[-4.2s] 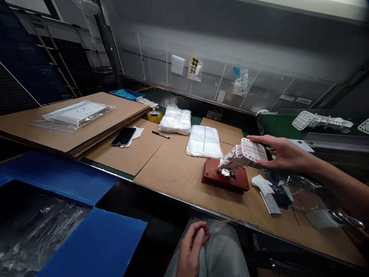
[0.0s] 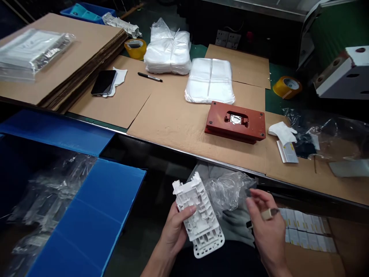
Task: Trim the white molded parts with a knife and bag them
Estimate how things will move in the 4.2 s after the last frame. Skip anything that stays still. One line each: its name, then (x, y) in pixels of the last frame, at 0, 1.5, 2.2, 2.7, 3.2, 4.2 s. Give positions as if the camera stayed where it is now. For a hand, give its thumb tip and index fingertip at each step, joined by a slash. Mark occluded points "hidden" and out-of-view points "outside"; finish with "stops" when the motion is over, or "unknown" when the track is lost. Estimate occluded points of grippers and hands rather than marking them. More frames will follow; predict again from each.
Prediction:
white molded plastic part: (198, 215) (195, 215) (193, 209) (181, 218) (194, 202) (202, 201)
trimming knife with beige handle: (265, 216) (255, 209) hidden hidden (220, 215) (224, 222)
clear plastic bag: (228, 190) (254, 182) (227, 187) (208, 190) (188, 187) (201, 205)
left hand: (196, 204)/(194, 191) (204, 213)/(199, 195) (183, 185)/(189, 186) (177, 199)/(178, 193) (176, 202)/(179, 211) (182, 217)/(176, 189)
right hand: (245, 199)/(247, 191) (237, 213)/(227, 202) (195, 257)/(197, 240) unknown

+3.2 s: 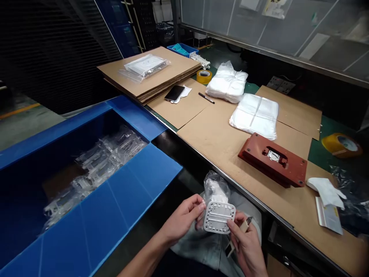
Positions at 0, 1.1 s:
trimming knife with beige handle: (239, 235) (242, 244)
clear plastic bag: (217, 194) (222, 216)
left hand: (206, 200)/(204, 210) (205, 216)/(206, 190)

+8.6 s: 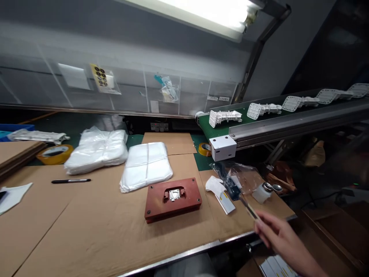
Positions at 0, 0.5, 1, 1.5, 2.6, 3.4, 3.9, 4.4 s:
white molded plastic part: (224, 118) (223, 117) (175, 161) outside outside outside outside outside
trimming knife with beige handle: (251, 211) (219, 112) (212, 178) outside outside outside outside outside
right hand: (252, 220)/(251, 221) (211, 109)/(210, 112) (198, 185)/(194, 173) outside outside outside outside outside

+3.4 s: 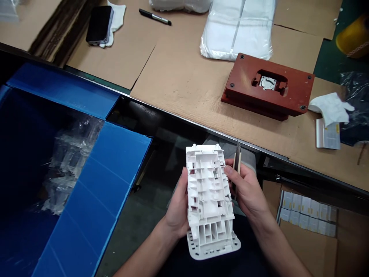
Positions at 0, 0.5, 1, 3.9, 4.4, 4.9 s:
white molded plastic part: (210, 200) (224, 208) (228, 219) hidden hidden (174, 168)
trimming knife with beige handle: (237, 165) (254, 174) (255, 178) (246, 194) (252, 192) (248, 165)
left hand: (189, 168)/(221, 169) (219, 239)/(230, 186) (221, 245)/(235, 199) unknown
right hand: (224, 168)/(222, 165) (230, 186)/(227, 184) (233, 190)/(229, 188) (264, 207)/(235, 182) (264, 209)/(234, 179) (255, 172)/(247, 168)

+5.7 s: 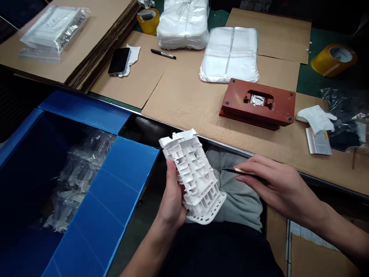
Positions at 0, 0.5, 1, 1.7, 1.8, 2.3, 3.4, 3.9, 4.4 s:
white molded plastic part: (193, 175) (187, 173) (180, 171) (190, 176) (193, 177) (208, 182) (214, 191) (203, 178) (173, 167)
trimming knife with beige handle: (245, 173) (251, 190) (258, 192) (248, 167) (249, 174) (247, 178) (236, 176) (226, 174) (227, 179)
right hand: (242, 179)/(232, 170) (253, 198)/(228, 186) (252, 200)/(232, 186) (255, 174)/(246, 166) (252, 170)/(245, 174) (243, 189)/(220, 189) (229, 253)/(209, 221) (213, 180)/(210, 171) (237, 170)/(234, 156)

